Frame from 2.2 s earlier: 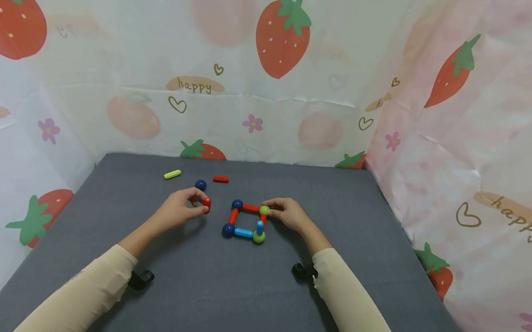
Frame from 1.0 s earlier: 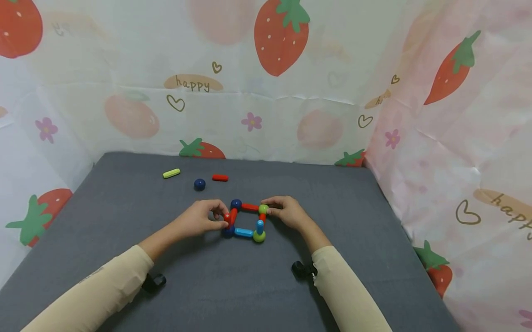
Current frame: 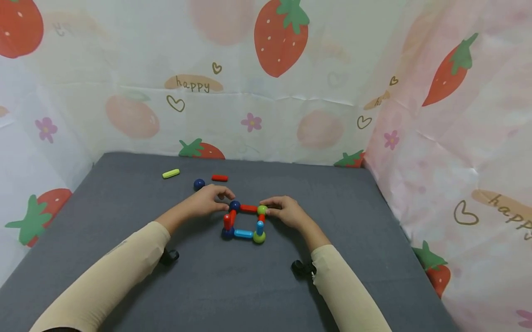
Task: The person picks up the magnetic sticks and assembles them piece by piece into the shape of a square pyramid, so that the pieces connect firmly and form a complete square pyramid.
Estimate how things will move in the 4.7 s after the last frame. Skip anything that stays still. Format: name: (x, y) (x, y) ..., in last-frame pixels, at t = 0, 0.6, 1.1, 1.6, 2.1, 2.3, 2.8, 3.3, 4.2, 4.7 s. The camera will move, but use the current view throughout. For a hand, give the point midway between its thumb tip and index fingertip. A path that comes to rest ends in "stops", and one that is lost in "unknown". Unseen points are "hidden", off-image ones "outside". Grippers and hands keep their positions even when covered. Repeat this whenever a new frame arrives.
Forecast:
red magnetic stick: (227, 223) (227, 223) (229, 227) (230, 229) (233, 229) (235, 230) (242, 230) (248, 230) (263, 230) (263, 230)
light blue magnetic stick: (260, 228) (260, 228) (263, 227) (262, 219) (262, 215) (262, 216) (264, 211) (265, 207) (265, 203) (264, 203)
left hand: (232, 201) (235, 202) (231, 206) (225, 208) (222, 210) (222, 210) (221, 215) (223, 218) (230, 231) (226, 224)
right hand: (260, 205) (259, 204) (260, 204) (263, 211) (259, 219) (258, 218) (259, 213) (260, 209) stops

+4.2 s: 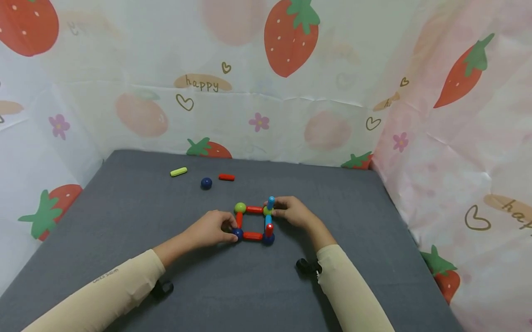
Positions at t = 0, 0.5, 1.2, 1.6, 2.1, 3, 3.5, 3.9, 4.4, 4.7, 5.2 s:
yellow-green magnetic stick: (179, 172) (179, 172) (179, 171) (179, 170) (179, 171) (179, 172) (177, 169) (181, 166) (200, 176) (211, 186) (226, 206)
left hand: (236, 230) (233, 223) (204, 180) (188, 168) (185, 168) (183, 171) (182, 168) (186, 166) (203, 176) (214, 187) (229, 206)

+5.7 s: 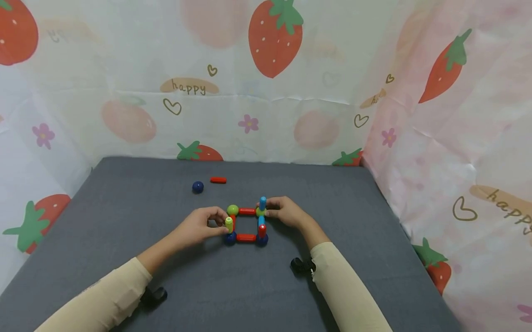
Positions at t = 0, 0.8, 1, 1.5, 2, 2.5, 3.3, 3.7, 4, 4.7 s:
red magnetic stick: (262, 231) (262, 231) (262, 231) (262, 231) (262, 231) (263, 230) (262, 221) (262, 220) (265, 216) (268, 206)
yellow-green magnetic stick: (229, 225) (229, 229) (229, 228) (229, 228) (229, 228) (230, 230) (233, 233) (234, 234) (242, 235) (263, 232)
light blue magnetic stick: (263, 203) (263, 203) (263, 203) (263, 203) (263, 203) (260, 202) (247, 197) (246, 197) (244, 197) (239, 200)
left hand: (229, 223) (228, 223) (228, 217) (233, 202) (235, 206) (233, 208) (222, 212) (222, 213) (223, 219) (230, 231)
right hand: (258, 206) (257, 206) (257, 206) (258, 206) (258, 206) (259, 205) (260, 221) (257, 222) (259, 218) (261, 209)

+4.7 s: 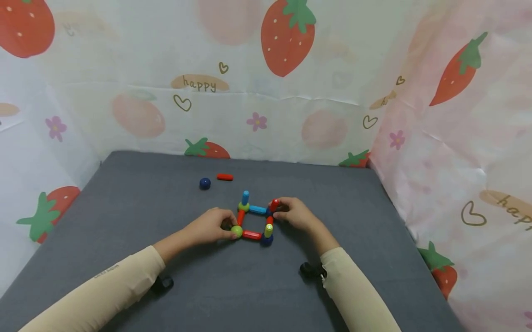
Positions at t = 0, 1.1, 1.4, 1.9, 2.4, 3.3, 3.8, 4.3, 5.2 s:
red magnetic stick: (224, 177) (224, 177) (224, 177) (224, 177) (227, 177) (226, 176) (229, 170) (230, 167) (232, 196)
left hand: (236, 228) (238, 222) (233, 199) (229, 174) (228, 172) (228, 176) (231, 171) (232, 169) (233, 197)

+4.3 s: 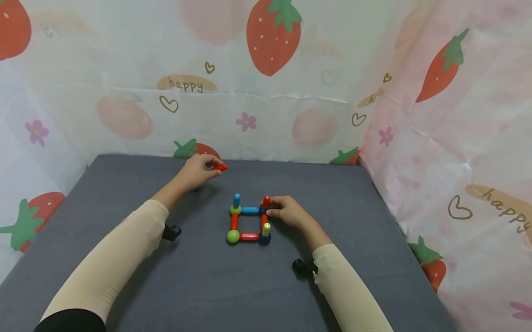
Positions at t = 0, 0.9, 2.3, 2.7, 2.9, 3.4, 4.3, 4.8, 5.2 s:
yellow-green magnetic stick: (267, 230) (267, 230) (267, 230) (267, 230) (267, 230) (259, 231) (254, 230) (247, 228) (246, 228)
red magnetic stick: (220, 168) (222, 197) (225, 228) (226, 227) (226, 227) (226, 227) (228, 232) stops
left hand: (222, 169) (223, 198) (227, 226) stops
right hand: (260, 205) (260, 205) (258, 205) (263, 206) (261, 209) (256, 224) (250, 226) (244, 224) (242, 224)

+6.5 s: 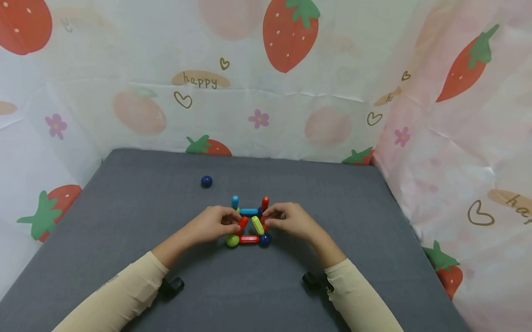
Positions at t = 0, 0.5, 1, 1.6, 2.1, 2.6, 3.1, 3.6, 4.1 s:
red magnetic stick: (265, 202) (265, 202) (264, 204) (262, 205) (258, 208) (256, 211) stops
light blue magnetic stick: (235, 202) (235, 202) (234, 202) (240, 205) (242, 209) stops
left hand: (240, 221) (229, 203) (236, 201) (241, 204) stops
right hand: (261, 216) (268, 200) (262, 200) (259, 202) (255, 206) (254, 209) stops

